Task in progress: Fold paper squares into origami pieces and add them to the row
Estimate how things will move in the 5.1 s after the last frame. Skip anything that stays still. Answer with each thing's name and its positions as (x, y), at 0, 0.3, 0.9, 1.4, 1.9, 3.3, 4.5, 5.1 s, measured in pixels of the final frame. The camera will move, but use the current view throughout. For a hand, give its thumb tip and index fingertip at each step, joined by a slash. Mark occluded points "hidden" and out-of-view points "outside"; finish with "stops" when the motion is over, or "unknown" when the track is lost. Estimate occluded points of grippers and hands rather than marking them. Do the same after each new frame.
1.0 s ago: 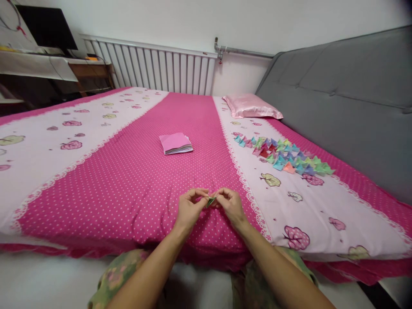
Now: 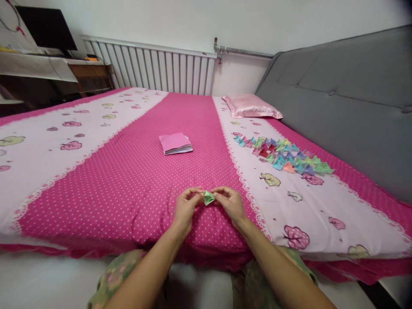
right hand: (214, 193)/(212, 192) (215, 196)/(209, 195) (211, 200)/(207, 198) (211, 200)/(205, 196) (208, 201)/(206, 199) stops

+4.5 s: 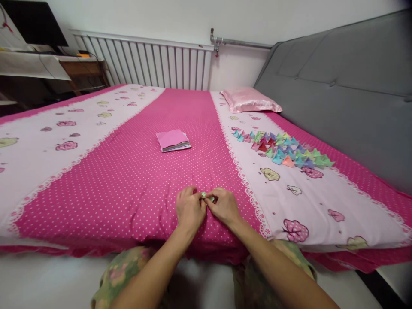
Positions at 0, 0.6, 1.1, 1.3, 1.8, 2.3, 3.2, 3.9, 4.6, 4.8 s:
light green origami boat: (205, 196) (204, 197) (204, 196) (205, 196) (204, 197) (207, 187) (197, 194) stops
left hand: (201, 199)/(203, 197) (200, 199)/(201, 197) (201, 199)/(201, 199) (201, 198)/(202, 200) (201, 198)/(201, 200) (210, 192)/(205, 178) (187, 177)/(207, 179) (196, 182)/(208, 182) (199, 189)/(203, 187) (199, 192)/(204, 188)
right hand: (207, 198)/(205, 198) (206, 198)/(204, 197) (209, 199)/(207, 199) (208, 199)/(208, 200) (209, 198)/(208, 200) (211, 190)/(209, 190) (208, 205)/(203, 192) (201, 208)/(199, 191) stops

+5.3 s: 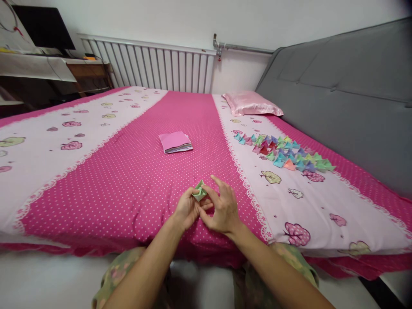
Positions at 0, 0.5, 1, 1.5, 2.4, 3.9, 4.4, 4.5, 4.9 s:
light green origami boat: (200, 191) (199, 195) (199, 194) (200, 194) (195, 189) (269, 151) (263, 152) (261, 155) (261, 155)
left hand: (201, 192)/(206, 189) (200, 191)/(210, 187) (199, 192)/(208, 188) (199, 190)/(208, 185) (186, 183)/(202, 178) (204, 188)/(194, 176) stops
right hand: (202, 207)/(203, 187) (204, 203)/(200, 201) (204, 205)/(202, 197) (203, 204)/(202, 198) (200, 205)/(202, 194) (275, 153)/(271, 153) (268, 152)/(266, 150) (271, 153)/(269, 147) (250, 184)/(245, 180)

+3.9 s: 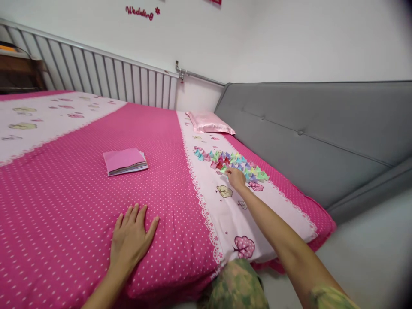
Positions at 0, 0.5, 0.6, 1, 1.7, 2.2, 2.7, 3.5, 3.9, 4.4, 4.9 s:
pink paper square: (124, 159) (124, 159) (124, 159) (124, 159) (124, 159) (123, 164) (125, 162) (125, 162) (126, 162) (124, 162) (150, 154)
left hand: (157, 221)/(145, 206) (155, 220)/(145, 207) (155, 219)/(145, 207) (154, 220)/(146, 210) (135, 174)/(131, 169) (135, 170)/(128, 164) (136, 168)/(130, 165) (136, 169)/(130, 165) (137, 168)/(129, 166) (131, 169)/(131, 166) (154, 163)/(157, 156)
right hand: (228, 173)/(225, 173) (224, 172)/(222, 169) (226, 173)/(224, 167) (206, 207)/(203, 203) (200, 195)/(200, 189) (169, 161)/(172, 158) (168, 167)/(169, 165) (168, 167)/(168, 167) (167, 167)/(168, 167) (167, 167)/(167, 167) (179, 159)/(180, 158)

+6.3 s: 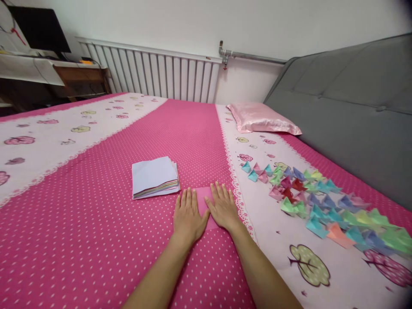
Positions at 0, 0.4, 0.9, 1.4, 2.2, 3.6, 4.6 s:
pink paper square: (206, 207) (208, 207) (218, 202) (221, 200) (218, 200) (229, 183) (217, 203)
left hand: (208, 208)/(194, 191) (196, 202)/(188, 190) (201, 202)/(193, 189) (221, 222)/(221, 203) (226, 226)/(218, 203) (221, 217)/(211, 193) (208, 225)/(219, 202)
right hand: (206, 197)/(212, 184) (218, 194)/(228, 182) (231, 192)/(235, 181) (200, 200)/(198, 189) (207, 195)/(209, 184) (243, 178)/(241, 178) (241, 202)/(231, 203)

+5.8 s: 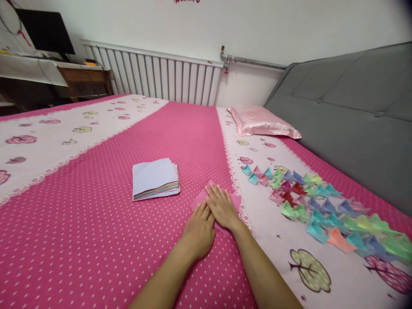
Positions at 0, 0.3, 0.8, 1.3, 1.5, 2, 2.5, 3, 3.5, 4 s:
pink paper square: (217, 206) (217, 207) (217, 206) (217, 206) (216, 206) (216, 206) (216, 206) (216, 206) (217, 196) (222, 189)
left hand: (213, 228)/(218, 207) (213, 228)/(217, 208) (212, 228)/(218, 207) (206, 224)/(200, 203) (206, 224)/(198, 202) (207, 225)/(198, 204) (207, 225)/(198, 203) (207, 225)/(198, 201) (193, 213)/(193, 190) (190, 200)/(191, 184)
right hand: (207, 198)/(206, 187) (209, 197)/(210, 186) (216, 196)/(221, 184) (221, 194)/(228, 183) (214, 193)/(218, 177) (206, 201)/(208, 188) (209, 217)/(215, 186) (224, 247)/(210, 197) (224, 218)/(209, 199) (235, 187)/(230, 178)

